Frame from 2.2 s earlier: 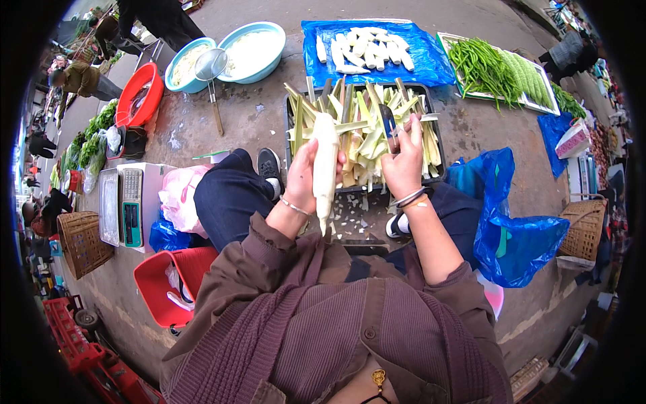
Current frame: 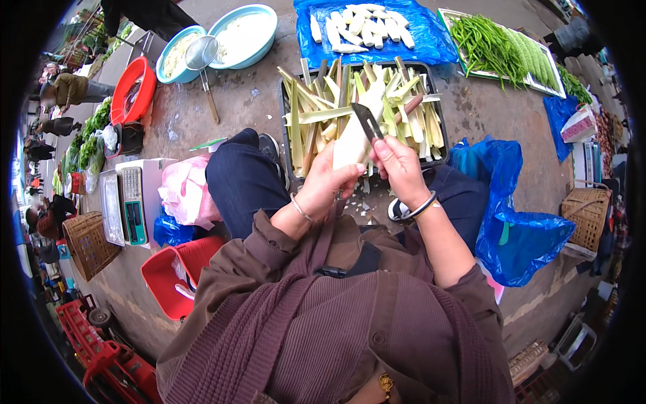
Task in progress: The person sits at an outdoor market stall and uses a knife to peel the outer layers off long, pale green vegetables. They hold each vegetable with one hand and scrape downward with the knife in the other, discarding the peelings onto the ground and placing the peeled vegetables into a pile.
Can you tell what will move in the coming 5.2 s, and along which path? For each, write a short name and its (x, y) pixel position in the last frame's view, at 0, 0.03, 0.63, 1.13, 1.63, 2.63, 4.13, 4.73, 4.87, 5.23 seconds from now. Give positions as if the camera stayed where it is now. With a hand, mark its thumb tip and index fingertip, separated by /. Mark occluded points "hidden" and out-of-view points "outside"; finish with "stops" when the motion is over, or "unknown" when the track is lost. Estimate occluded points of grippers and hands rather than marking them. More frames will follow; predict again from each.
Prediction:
small dark-bladed knife: (369, 125) (366, 126) (359, 134) (370, 125) (359, 130) (363, 123) (400, 100) (376, 119) (375, 123) (369, 126)
peeled white bamboo shoot: (358, 129) (358, 129) (363, 125) (359, 125) (363, 116) (371, 112) (374, 114) (369, 107) (372, 108) (364, 103)
left hand: (362, 166)/(358, 153) (362, 166)/(359, 153) (363, 170)/(359, 153) (360, 160)/(357, 146) (352, 156)/(340, 125) (364, 155)/(357, 122) (375, 164)/(375, 139) (372, 154)/(369, 137) (373, 158)/(369, 137) (346, 149)/(337, 113)
right hand: (380, 142)/(374, 154) (376, 145)/(370, 156) (359, 154)/(369, 162) (361, 152)/(368, 149) (359, 150)/(361, 163) (357, 148)/(371, 146) (381, 120)/(380, 123) (372, 145)/(382, 148) (370, 146)/(380, 153) (372, 152)/(372, 166)

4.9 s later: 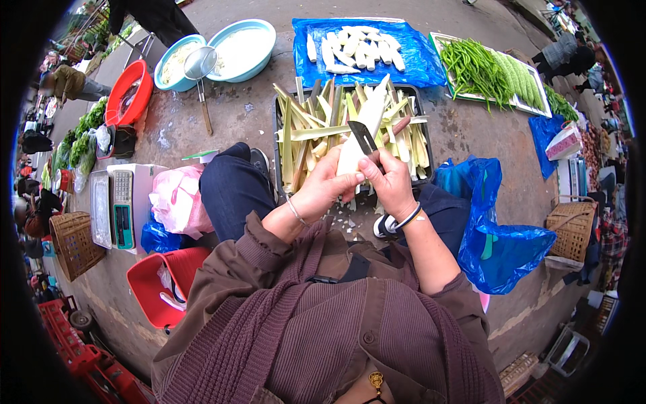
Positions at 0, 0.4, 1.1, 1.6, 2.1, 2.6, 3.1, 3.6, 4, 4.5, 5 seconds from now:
small dark-bladed knife: (365, 141) (360, 144) (353, 143) (364, 132) (333, 154) (359, 131) (358, 133) (361, 133) (357, 125) (359, 133) (407, 128)
peeled white bamboo shoot: (363, 127) (356, 123) (363, 124) (354, 128) (357, 124) (365, 123) (356, 128) (342, 126) (350, 127) (340, 132) (331, 124)
left hand: (363, 174)/(360, 155) (337, 165)/(331, 131) (353, 171)/(344, 145) (347, 168)/(333, 136) (346, 166)/(336, 135) (353, 166)/(341, 135) (352, 165)/(347, 142) (338, 159)/(326, 127) (343, 165)/(332, 130) (340, 158)/(335, 137) (315, 150)/(340, 139)
right hand: (360, 163)/(369, 170) (362, 168)/(362, 182) (351, 159)/(364, 169) (356, 157)/(365, 157) (336, 167)/(335, 170) (348, 152)/(363, 153) (351, 150)/(364, 156) (357, 152)/(365, 165) (350, 145)/(358, 143) (366, 152)/(360, 176) (380, 144)/(386, 135)

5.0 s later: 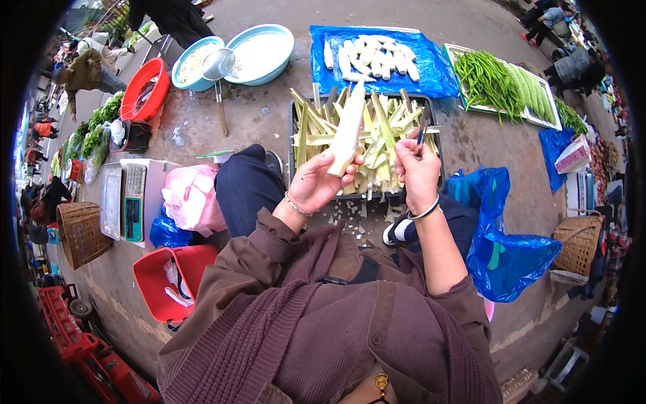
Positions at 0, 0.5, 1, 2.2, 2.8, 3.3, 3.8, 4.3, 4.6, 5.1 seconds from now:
peeled white bamboo shoot: (348, 129) (351, 133) (551, 251) hidden hidden hidden hidden hidden hidden hidden
brown-tipped bamboo shoot: hidden hidden hidden hidden hidden hidden (498, 176) (385, 158) (374, 119) (363, 129)
left hand: (333, 154)/(357, 144) (332, 167)/(361, 151) (379, 192)/(389, 187) (373, 198)/(377, 195) (373, 196)/(375, 194) (379, 193)/(381, 190) (386, 135)/(408, 141) (368, 196)/(361, 158) (348, 150)/(371, 153) (342, 160)/(344, 161)
right hand: (394, 151)/(400, 143) (385, 145)/(387, 131) (565, 273)/(571, 223) (506, 253)/(505, 251) (490, 240)/(493, 241) (511, 262)/(515, 264) (547, 209)/(547, 193) (453, 136)/(444, 114) (405, 151)/(398, 144) (359, 163)/(356, 162)

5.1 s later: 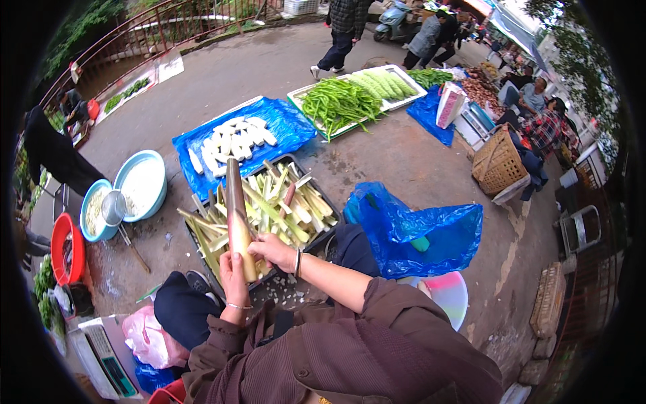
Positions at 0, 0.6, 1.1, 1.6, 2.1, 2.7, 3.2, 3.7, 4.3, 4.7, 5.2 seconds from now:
small dark-bladed knife: hidden hidden hidden hidden hidden hidden (273, 215) (281, 227) (289, 209) (296, 228) (305, 251)
brown-tipped bamboo shoot: (238, 220) (252, 215) (262, 213) (245, 207) (236, 218) (214, 230) (254, 208) (231, 232) (220, 222) (186, 272) (187, 225)
broad green-brown bamboo husk: hidden hidden (266, 188) (251, 191) (250, 223) (283, 206) (274, 188) (276, 195) (271, 188) (274, 195) (274, 195)
left hand: (236, 254)/(239, 253) (250, 255)/(243, 249) (247, 240)/(257, 232) (266, 252)/(247, 235) (248, 255)/(252, 250) (227, 253)/(233, 252) (254, 235)/(237, 232) (241, 257)/(226, 255) (233, 253)/(218, 251) (199, 265)/(205, 267) (207, 248)/(197, 247)
right hand: (249, 249)/(248, 248) (251, 253)/(251, 250) (276, 231)/(271, 227) (262, 231)/(259, 227) (252, 236)/(248, 231) (284, 224)/(285, 217) (274, 228)/(294, 201) (287, 230)/(295, 209) (290, 231)/(297, 209) (307, 289)/(306, 288) (300, 283)/(301, 284)

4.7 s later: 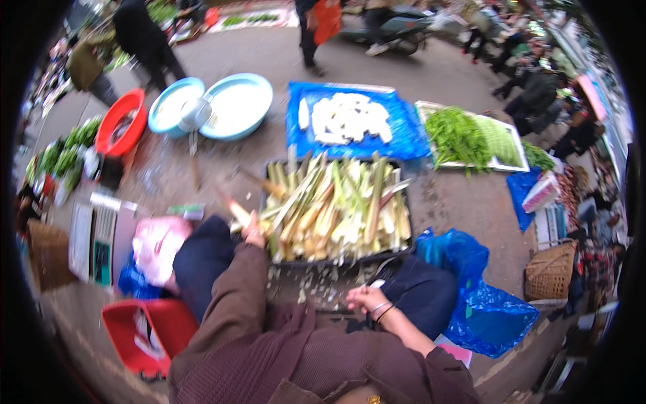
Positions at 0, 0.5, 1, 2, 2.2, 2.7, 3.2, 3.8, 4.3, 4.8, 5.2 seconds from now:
small dark-bladed knife: (374, 235) (369, 260) (364, 285) (366, 252) (368, 255) (365, 250) (367, 234) (381, 193) (356, 186) (374, 232) (363, 236)
brown-tipped bamboo shoot: (236, 210) (265, 169) (297, 186) (366, 215) (366, 217) (363, 219) (357, 203) (379, 191) (365, 172) (369, 203) (351, 201)
left hand: (253, 211)/(258, 215) (272, 200)/(262, 195) (292, 215)/(283, 202) (311, 249)/(314, 237) (332, 240)/(327, 226) (331, 248)/(335, 240) (337, 250)/(331, 236) (364, 276)/(362, 263) (375, 269)/(381, 260) (339, 278)/(338, 274) (323, 230)/(330, 233)
right hand: (352, 296)/(350, 294) (345, 286)/(344, 286) (348, 281)/(342, 281) (363, 220)/(352, 216) (360, 224)/(354, 222) (361, 224)/(349, 220) (347, 240)/(341, 237) (354, 204)/(359, 207) (345, 208)/(353, 205) (363, 212)/(361, 215) (348, 230)/(342, 228)

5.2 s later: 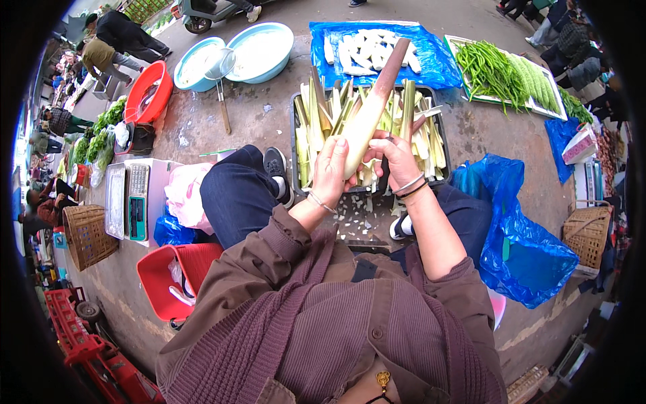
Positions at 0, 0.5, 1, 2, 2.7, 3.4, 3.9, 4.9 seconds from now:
small dark-bladed knife: (388, 146) (379, 125) (386, 121) (378, 133) (395, 145) (384, 127) (378, 119) (389, 152)
brown-tipped bamboo shoot: (371, 109) (381, 111) (379, 118) (379, 116) (367, 123) (311, 110) (322, 107) (384, 136)
thin pale bamboo husk: hidden hidden hidden hidden (377, 167) (434, 94) hidden hidden
left hand: (343, 139)/(353, 145) (351, 146)/(348, 151) (350, 148)/(350, 157) (367, 162)/(353, 157) (343, 153)/(363, 158) (311, 138)/(316, 143) (305, 125)/(334, 133) (352, 143)/(363, 155)
right hand: (370, 139)/(365, 140) (362, 147)/(363, 148) (362, 145)/(362, 148) (361, 153)/(363, 154) (371, 159)/(371, 156) (413, 122)/(409, 118) (369, 134)/(383, 135) (362, 154)/(370, 149)

